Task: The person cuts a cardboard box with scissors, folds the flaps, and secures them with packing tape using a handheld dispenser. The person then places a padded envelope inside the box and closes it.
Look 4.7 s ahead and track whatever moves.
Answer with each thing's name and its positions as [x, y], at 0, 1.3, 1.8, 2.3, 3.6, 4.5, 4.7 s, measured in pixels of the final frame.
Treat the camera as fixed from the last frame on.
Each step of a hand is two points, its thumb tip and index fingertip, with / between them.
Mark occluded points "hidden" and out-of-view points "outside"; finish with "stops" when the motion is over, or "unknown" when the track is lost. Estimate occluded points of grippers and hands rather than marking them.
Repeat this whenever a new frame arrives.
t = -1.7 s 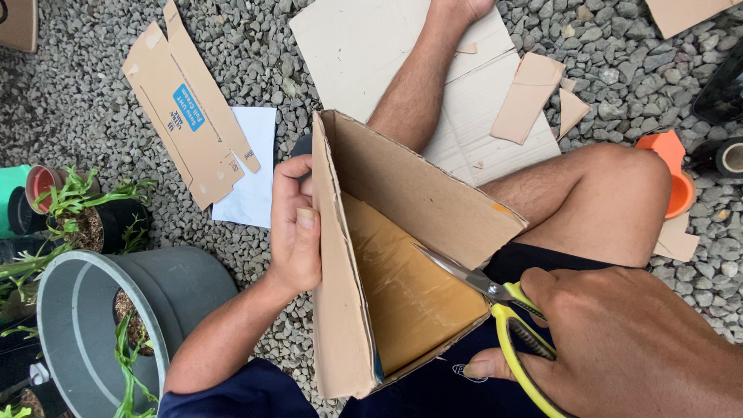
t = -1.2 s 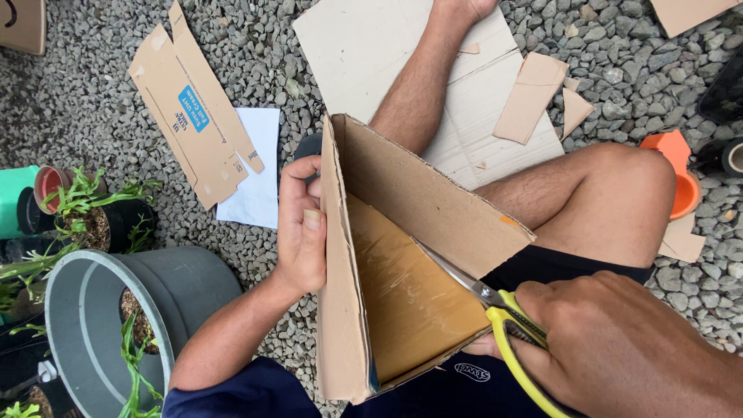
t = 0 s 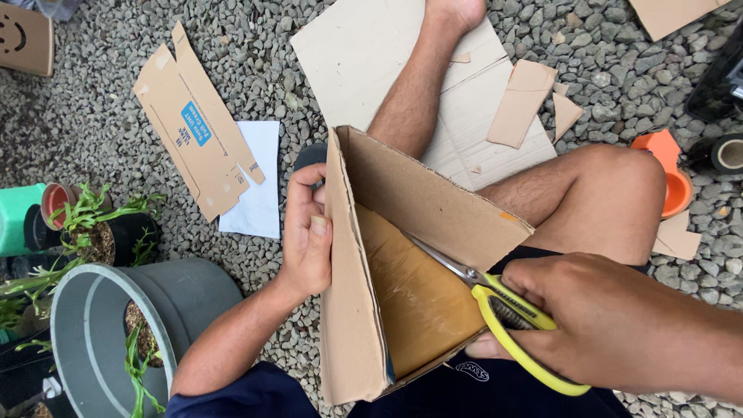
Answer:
yellow-handled scissors: [482, 286] [475, 293] [469, 289] [457, 274] [471, 260] [479, 271] [543, 305]
triangular taped cardboard box: [397, 269] [400, 276] [398, 273] [391, 268] [405, 258] [413, 260] [415, 246]
left hand: [324, 221]/[330, 172] [323, 229]/[331, 177] [321, 222]/[332, 173] [313, 218]/[330, 173] [336, 233]/[360, 154] [356, 374]/[346, 196] [356, 325]/[360, 170]
right hand: [496, 350]/[525, 325] [494, 335]/[515, 331] [486, 327]/[505, 314] [468, 306]/[481, 291] [488, 289]/[535, 311] [485, 309]/[530, 322] [561, 371]/[603, 358]

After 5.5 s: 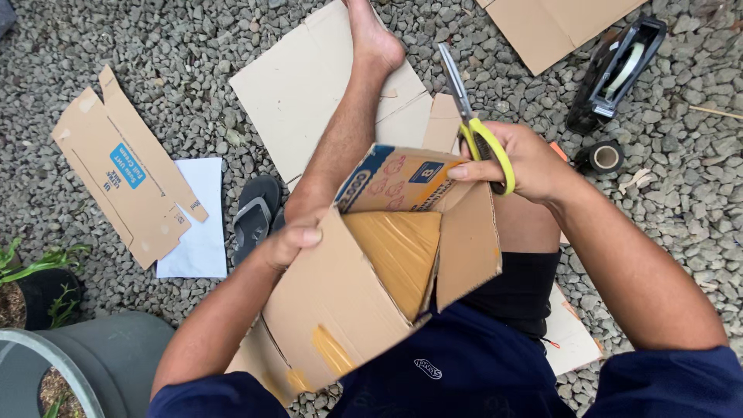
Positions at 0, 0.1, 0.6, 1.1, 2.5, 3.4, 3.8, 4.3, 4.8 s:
yellow-handled scissors: [474, 124] [482, 130] [487, 151] [509, 186] [559, 284] [544, 283] [551, 274] [540, 280] [528, 287]
triangular taped cardboard box: [366, 273] [356, 262] [352, 253] [367, 257] [372, 274] stops
left hand: [317, 236]/[356, 226] [316, 222]/[338, 196] [280, 252]/[317, 203] [368, 203]/[358, 133] [476, 251]/[437, 244] [504, 227]/[455, 229] [512, 216]/[467, 217] [513, 213]/[475, 211] [507, 211]/[486, 207]
right hand: [454, 175]/[462, 159] [459, 174]/[472, 165] [468, 198]/[470, 190] [484, 228]/[473, 208] [592, 305]/[588, 237] [590, 283]/[616, 251] [591, 279]/[607, 248] [580, 282]/[606, 257] [562, 280]/[575, 240]

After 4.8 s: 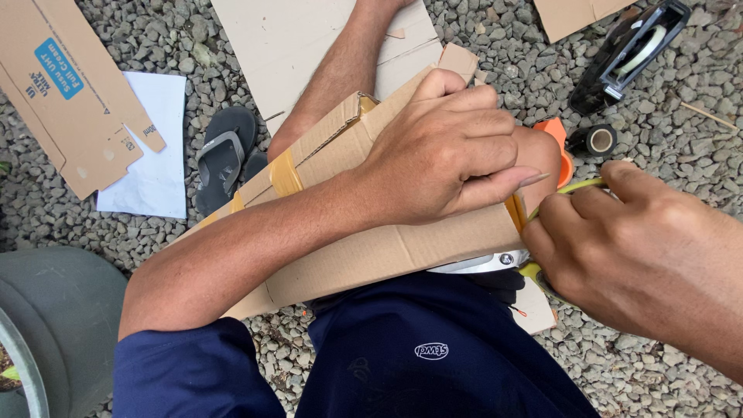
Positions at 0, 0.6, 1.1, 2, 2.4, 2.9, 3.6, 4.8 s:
yellow-handled scissors: [515, 259] [511, 264] [513, 253] [537, 169] [533, 163] [524, 173] [506, 85] [422, 248]
triangular taped cardboard box: [371, 226] [370, 224] [370, 220] [318, 199] [320, 204] [329, 207] [314, 164] [327, 145]
left hand: [525, 178]/[501, 172] [527, 175]/[496, 170] [527, 168]/[497, 162] [488, 217]/[459, 202] [466, 168]/[395, 162] [387, 158]/[342, 166] [445, 142]/[406, 102] [215, 202]/[271, 138]
right hand: [550, 256]/[571, 218] [552, 261]/[597, 248] [556, 250]/[582, 235] [480, 199]/[503, 174] [491, 187]/[510, 162] [481, 198]/[501, 173] [451, 112]/[477, 88] [407, 273]/[450, 242]

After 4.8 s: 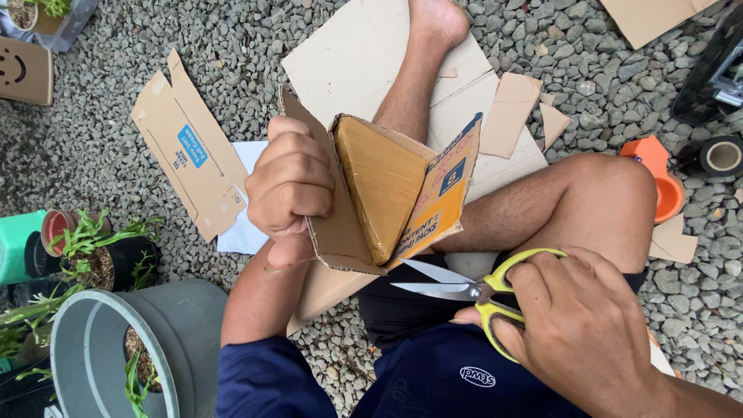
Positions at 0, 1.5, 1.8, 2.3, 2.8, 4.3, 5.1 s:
yellow-handled scissors: [484, 291] [459, 310] [464, 303] [535, 317] [554, 313] [554, 317] [547, 304]
triangular taped cardboard box: [369, 209] [381, 222] [357, 219] [410, 235] [410, 237] stops
left hand: [273, 276]/[325, 204] [330, 223]/[355, 151] [350, 169]/[336, 91] [401, 214]/[369, 155] [416, 218]/[376, 156] [423, 179]/[410, 174] [434, 180]/[420, 175]
right hand: [470, 318]/[515, 286] [437, 362]/[514, 337] [443, 357]/[512, 327] [507, 357]/[553, 321] [526, 345]/[576, 316] [523, 325]/[578, 325] [515, 330]/[583, 312]

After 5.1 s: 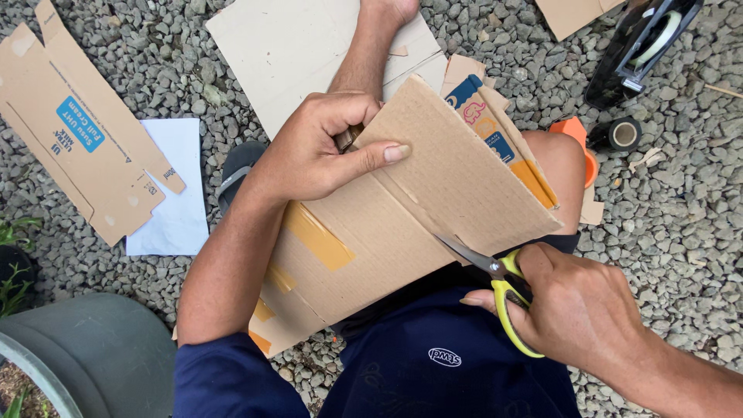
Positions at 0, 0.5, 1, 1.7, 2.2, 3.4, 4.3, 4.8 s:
yellow-handled scissors: [499, 273] [498, 260] [501, 254] [500, 243] [578, 231] [506, 241] [523, 293] [491, 320]
triangular taped cardboard box: [377, 221] [378, 218] [378, 217] [372, 222] [375, 242] [352, 238] [366, 225] [385, 224]
plain rectangular cardboard flap: hidden hidden hidden [477, 148] [479, 130] [485, 98] stops
left hand: [401, 154]/[383, 150] [404, 155]/[380, 155] [405, 156]/[386, 154] [402, 141]/[398, 142] [419, 135]/[414, 138] [282, 205]/[316, 166] [381, 128]/[400, 133] [395, 132]/[403, 148]
right hand: [472, 301]/[529, 277] [470, 286]/[523, 263] [471, 285]/[526, 259] [475, 268]/[522, 250] [514, 235]/[538, 220] [454, 266]/[454, 236] [490, 314]/[502, 267] [473, 351]/[484, 311]

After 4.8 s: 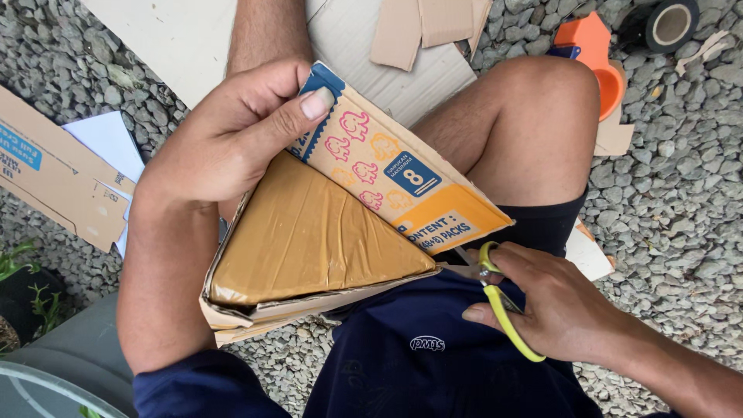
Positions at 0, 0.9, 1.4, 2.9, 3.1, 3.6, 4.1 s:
yellow-handled scissors: [488, 280] [478, 280] [474, 268] [475, 259] [474, 256] [464, 253] [458, 249]
triangular taped cardboard box: [331, 226] [336, 237] [344, 233] [354, 231] [356, 229] [353, 229] [343, 234]
left hand: [317, 104]/[339, 118] [344, 130]/[351, 137] [353, 124]/[360, 131] [383, 122]/[396, 126] [383, 117]/[392, 125] [379, 116]/[396, 125] [387, 138]/[393, 104]
right hand: [467, 317]/[480, 269] [460, 316]/[506, 288] [462, 300]/[499, 278] [486, 290]/[467, 250] [480, 273]/[471, 247] [470, 270]/[465, 248] [470, 262]/[477, 250]

